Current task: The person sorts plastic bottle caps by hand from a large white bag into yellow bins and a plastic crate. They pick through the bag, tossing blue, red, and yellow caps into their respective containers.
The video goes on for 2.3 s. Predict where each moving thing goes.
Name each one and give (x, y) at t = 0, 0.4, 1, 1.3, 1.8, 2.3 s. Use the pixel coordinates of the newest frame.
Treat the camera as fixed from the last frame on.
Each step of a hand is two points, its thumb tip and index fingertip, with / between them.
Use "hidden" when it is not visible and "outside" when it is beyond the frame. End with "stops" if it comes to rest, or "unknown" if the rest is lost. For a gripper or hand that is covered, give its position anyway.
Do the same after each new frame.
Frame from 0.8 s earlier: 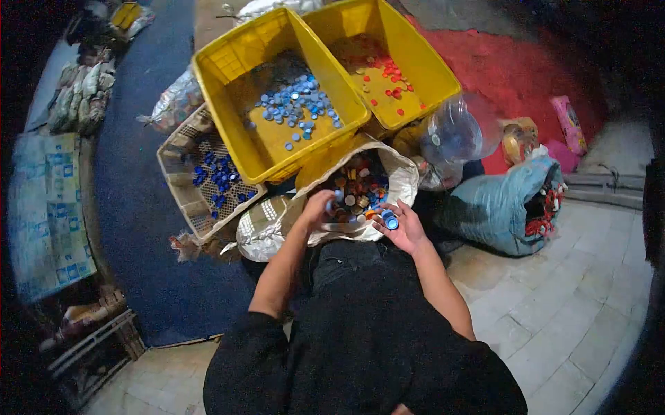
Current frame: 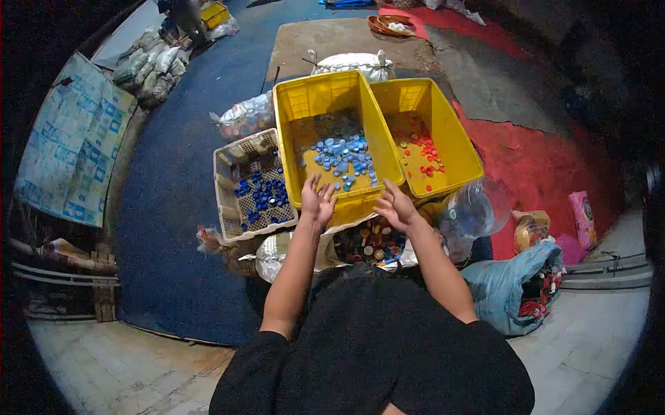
left hand: (310, 175)/(316, 173) (330, 228)/(338, 228) (362, 250)/(360, 247) (365, 257)/(367, 250) (356, 260)/(352, 255) (356, 256)/(353, 247)
right hand: (388, 181)/(385, 181) (404, 232)/(401, 232) (376, 248)/(381, 246) (372, 268)/(375, 261) (380, 253)/(382, 254) (377, 256)/(381, 255)

